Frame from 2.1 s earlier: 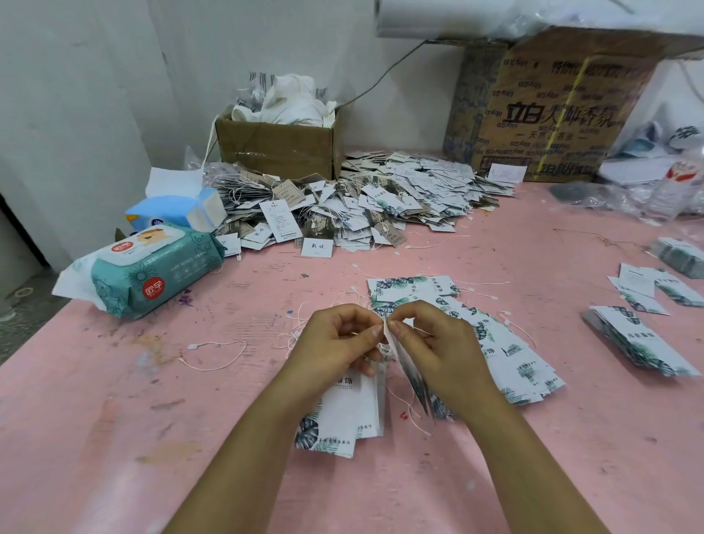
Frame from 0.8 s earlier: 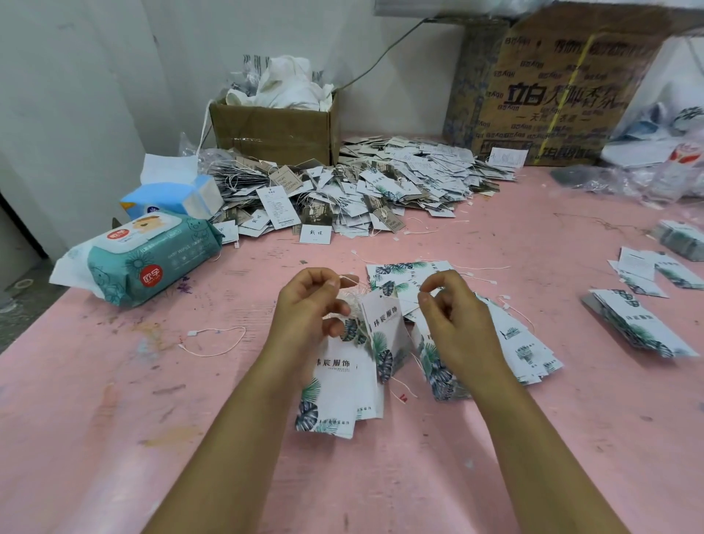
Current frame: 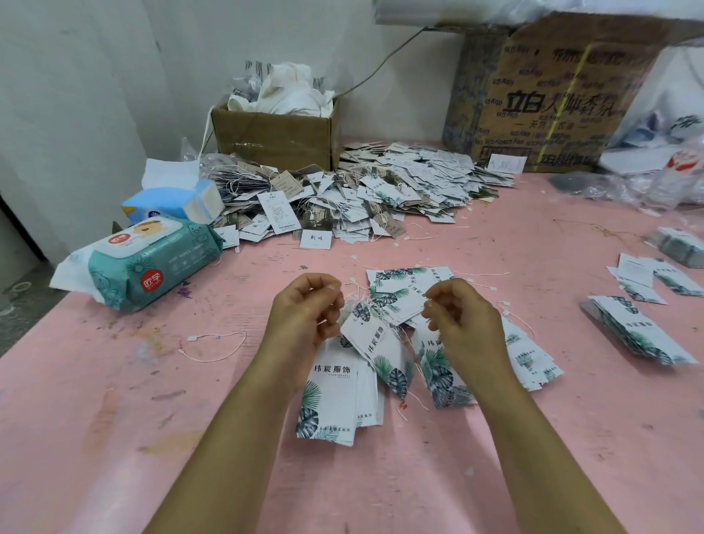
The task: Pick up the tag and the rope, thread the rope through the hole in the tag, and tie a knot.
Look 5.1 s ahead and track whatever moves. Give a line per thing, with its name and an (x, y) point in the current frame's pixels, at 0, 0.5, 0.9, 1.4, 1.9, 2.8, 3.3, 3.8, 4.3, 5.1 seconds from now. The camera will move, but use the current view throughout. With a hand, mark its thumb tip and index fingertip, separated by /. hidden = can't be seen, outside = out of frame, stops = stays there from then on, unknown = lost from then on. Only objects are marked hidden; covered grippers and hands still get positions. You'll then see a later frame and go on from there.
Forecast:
white leaf-print tag pair: (378, 348) (382, 351) (380, 349) (377, 347) (380, 352) (389, 361) stops
thin white string: (372, 297) (382, 306) (377, 303) (381, 304) (384, 301) (381, 317) (383, 314) (384, 314) (386, 316) (386, 322)
left hand: (339, 290)/(340, 286) (363, 300)/(364, 293) (349, 285)/(351, 296) (349, 289)/(348, 301) (364, 294)/(366, 303) (380, 319)/(387, 318) (383, 317)/(387, 318) (383, 319)/(388, 321) (383, 321)/(391, 324) (389, 326)/(392, 322)
right hand: (427, 304)/(424, 298) (409, 304)/(403, 311) (427, 296)/(418, 294) (431, 294)/(422, 291) (410, 302)/(400, 292) (383, 321)/(376, 311) (387, 319)/(381, 311) (386, 319)/(383, 309) (388, 321)/(385, 314) (386, 330)/(386, 324)

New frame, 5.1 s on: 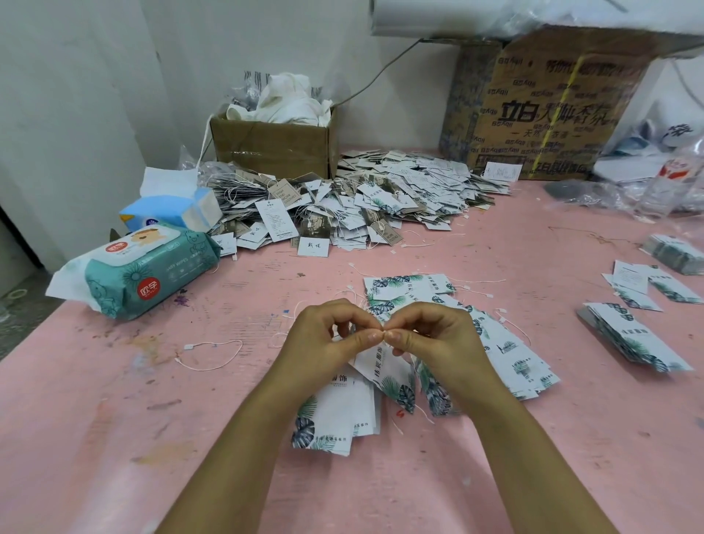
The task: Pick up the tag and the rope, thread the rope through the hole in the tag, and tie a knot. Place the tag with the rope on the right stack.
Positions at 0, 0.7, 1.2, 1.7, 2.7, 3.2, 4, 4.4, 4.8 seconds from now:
white leaf-print tag pair: (386, 369) (387, 369) (376, 352) (384, 333) (401, 297) (409, 308) stops
thin white string: (383, 330) (383, 327) (354, 295) (346, 299) (358, 297) (355, 298) hidden hidden hidden
thin white string: hidden hidden hidden hidden hidden hidden (367, 329) (382, 328) (393, 332)
left hand: (386, 334)/(388, 331) (383, 328)/(384, 330) (349, 290)/(351, 292) (340, 297)/(342, 282) (354, 306)/(355, 293) (351, 325)/(355, 318) (368, 315)/(372, 326) (385, 321)/(385, 334) (393, 331)/(394, 343)
right hand: (382, 338)/(383, 332) (385, 332)/(380, 321) (370, 349)/(366, 299) (388, 326)/(393, 304) (406, 315)/(391, 306) (406, 314)/(411, 288) (364, 336)/(357, 334) (365, 335)/(383, 357) (371, 336)/(376, 340)

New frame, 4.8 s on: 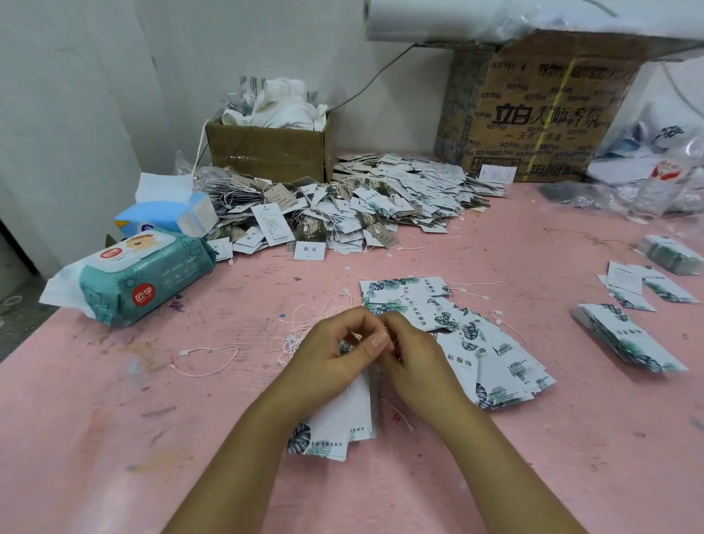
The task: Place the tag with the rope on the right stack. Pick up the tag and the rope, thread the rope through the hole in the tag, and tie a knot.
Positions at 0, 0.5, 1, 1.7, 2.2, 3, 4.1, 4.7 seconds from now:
thin white string: (388, 336) (386, 328) (357, 318) (368, 331) (367, 318) (371, 323) (391, 317) (423, 310)
left hand: (388, 335)/(389, 347) (384, 332)/(386, 340) (329, 295)/(335, 301) (369, 327)/(370, 329) (366, 315)/(366, 321) (372, 323)/(373, 332) (359, 315)/(354, 329) (329, 300)/(331, 316)
right hand: (366, 340)/(372, 344) (367, 345)/(357, 344) (377, 335)/(379, 338) (368, 334)/(369, 337) (361, 334)/(367, 315) (367, 327)/(372, 298) (426, 297)/(424, 301) (453, 292)/(449, 298)

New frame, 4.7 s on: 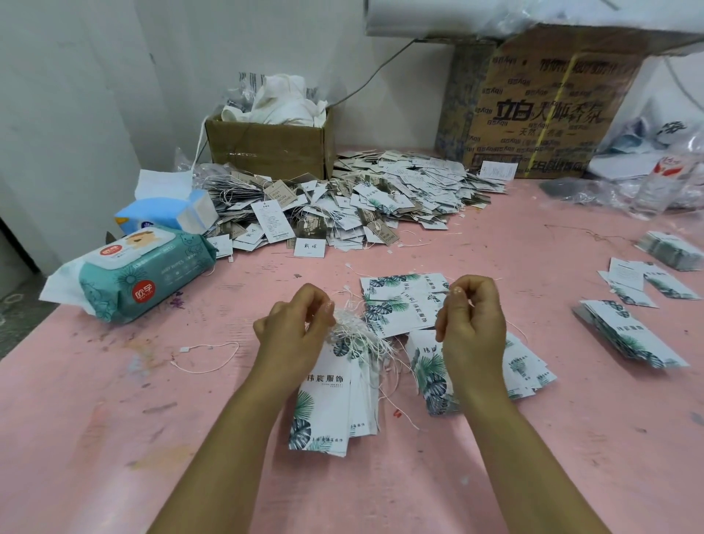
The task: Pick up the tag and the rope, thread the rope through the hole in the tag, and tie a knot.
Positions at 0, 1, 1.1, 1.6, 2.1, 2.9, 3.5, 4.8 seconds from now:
white leaf-print tag: (322, 399) (322, 399) (322, 399) (317, 398) (320, 382) (345, 359) (338, 356) (349, 357)
white leaf-print tag: (435, 370) (435, 370) (435, 370) (435, 370) (435, 370) (450, 363) (451, 369) (412, 345)
thin white string: (424, 306) (357, 356) (345, 368) (425, 299) hidden hidden hidden hidden
left hand: (330, 297)/(332, 313) (338, 310)/(331, 325) (343, 319)/(331, 330) (350, 352)/(336, 326) (330, 324)/(328, 311) (343, 326)/(344, 312) (340, 331)/(333, 291) (345, 312)/(343, 302)
right hand: (454, 288)/(450, 294) (359, 362)/(350, 361) (343, 373)/(336, 366) (428, 301)/(420, 295) (439, 338)/(453, 326) (436, 326)/(452, 316) (424, 346)/(452, 310) (415, 301)/(420, 316)

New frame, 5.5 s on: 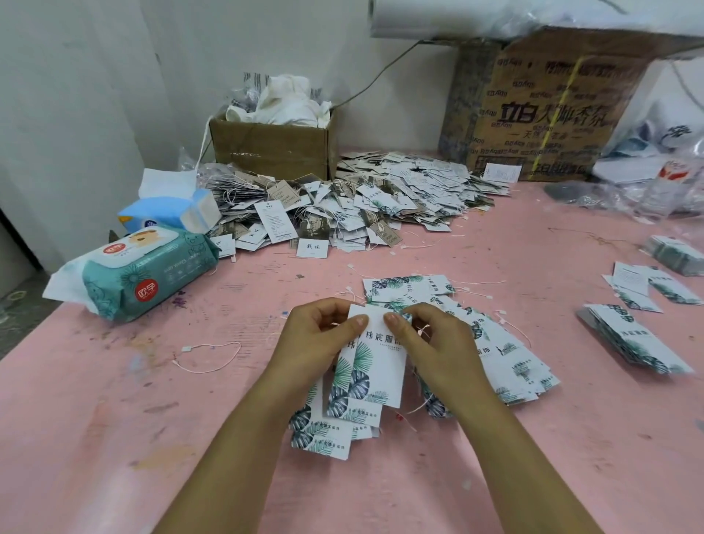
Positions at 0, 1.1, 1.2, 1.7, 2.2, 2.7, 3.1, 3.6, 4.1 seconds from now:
white leaf-print tag: (345, 380) (349, 386) (357, 392) (364, 387) (364, 386) (373, 376) (376, 377) (379, 344) (374, 349)
white leaf-print tag: (377, 357) (375, 358) (377, 358) (382, 362) (382, 367) (384, 369) (381, 374) (383, 339) (377, 344)
thin white string: (418, 328) (390, 321) (390, 321) (386, 322) (384, 321) (385, 320) (375, 319) (377, 304) (382, 301)
left hand: (367, 318)/(372, 314) (361, 320)/(381, 314) (365, 323)/(381, 313) (371, 329)/(386, 313) (375, 330)/(387, 315) (373, 327)/(373, 323) (367, 319)/(373, 326) (336, 291)/(342, 298) (325, 288)/(329, 286)
right hand: (386, 311)/(390, 330) (396, 323)/(389, 322) (395, 323)/(391, 322) (389, 324)/(388, 324) (388, 325)/(386, 325) (378, 319)/(373, 320) (383, 322)/(371, 314) (410, 309)/(403, 301) (441, 299)/(434, 296)

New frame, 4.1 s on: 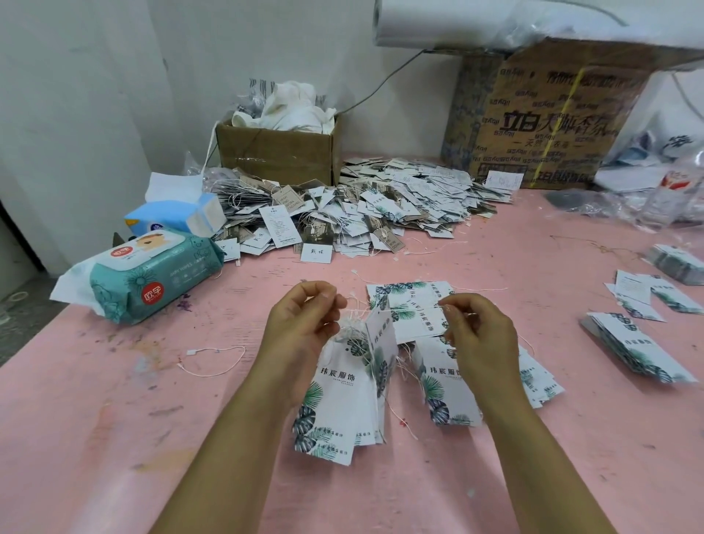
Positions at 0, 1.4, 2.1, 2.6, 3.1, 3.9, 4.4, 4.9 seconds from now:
white leaf-print tag: (378, 355) (388, 367) (389, 370) (392, 370) (392, 367) (362, 346) (401, 308) (388, 293)
white leaf-print tag: (383, 350) (392, 365) (392, 368) (395, 369) (396, 366) (382, 348) (397, 339) (403, 364)
thin white string: (387, 307) (382, 327) (385, 333) (384, 333) (383, 327) (349, 294) (369, 319) hidden
left hand: (331, 293)/(335, 291) (384, 327)/(384, 327) (389, 340)/(390, 338) (385, 339)/(385, 338) (382, 327)/(390, 328) (339, 289)/(345, 292) (366, 318)/(381, 324) (366, 321)/(369, 325)
right hand: (445, 306)/(439, 303) (383, 325)/(379, 325) (381, 334)/(385, 337) (384, 336)/(381, 338) (380, 325)/(379, 319) (379, 344)/(380, 334) (403, 311)/(408, 316) (391, 325)/(386, 335)

